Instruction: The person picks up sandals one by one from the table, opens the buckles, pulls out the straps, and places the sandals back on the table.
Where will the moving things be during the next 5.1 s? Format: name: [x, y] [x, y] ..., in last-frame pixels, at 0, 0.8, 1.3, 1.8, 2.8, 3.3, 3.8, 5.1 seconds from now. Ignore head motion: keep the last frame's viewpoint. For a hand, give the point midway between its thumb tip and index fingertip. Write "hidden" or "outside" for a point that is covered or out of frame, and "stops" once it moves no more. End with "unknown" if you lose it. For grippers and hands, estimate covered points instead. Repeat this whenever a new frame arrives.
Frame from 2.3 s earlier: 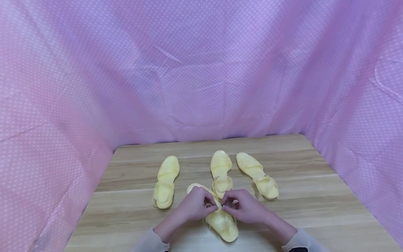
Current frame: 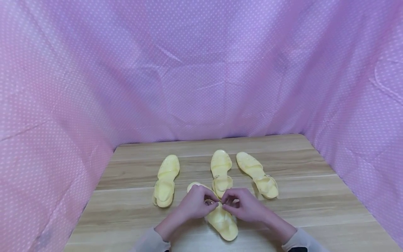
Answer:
yellow jelly sandal: [213, 212] [221, 220] [219, 216] stops
left hand: [217, 207] [226, 215] stops
right hand: [221, 209] [228, 216] [225, 213] stops

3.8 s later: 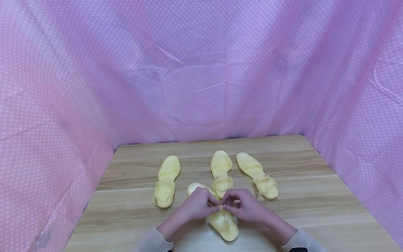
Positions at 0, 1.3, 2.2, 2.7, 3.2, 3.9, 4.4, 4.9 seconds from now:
yellow jelly sandal: [214, 213] [214, 213] [214, 212] [214, 212] [214, 213] [208, 207] [194, 183] [194, 180]
left hand: [219, 211] [221, 211] [220, 212] [221, 210] [220, 202] [200, 182] [193, 161] [195, 159]
right hand: [221, 210] [222, 209] [222, 209] [222, 209] [222, 210] [215, 226] [195, 200] [193, 195]

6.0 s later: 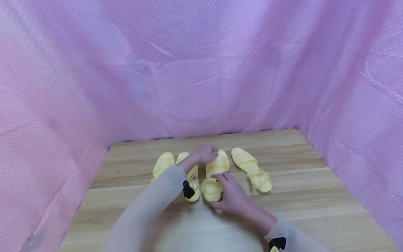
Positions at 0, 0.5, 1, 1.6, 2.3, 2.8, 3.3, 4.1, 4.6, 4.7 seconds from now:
yellow jelly sandal: [215, 176] [210, 209] stops
left hand: [218, 154] [225, 185] [223, 189] [194, 212] [199, 217] stops
right hand: [209, 193] [192, 225] [191, 227] [192, 213] [197, 218] stops

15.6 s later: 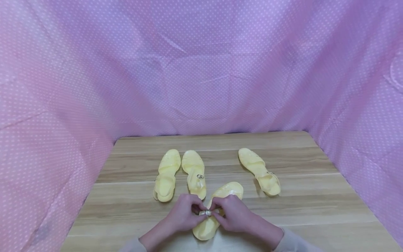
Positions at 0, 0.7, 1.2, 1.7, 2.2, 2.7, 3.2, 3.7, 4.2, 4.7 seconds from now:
left hand: [206, 217] [206, 217] [206, 218] [206, 217] [205, 217] [204, 216] [204, 216] [204, 216] [203, 216] [204, 203]
right hand: [209, 215] [208, 216] [208, 217] [207, 216] [208, 215] [208, 214] [209, 214] [209, 215] [210, 215] [202, 205]

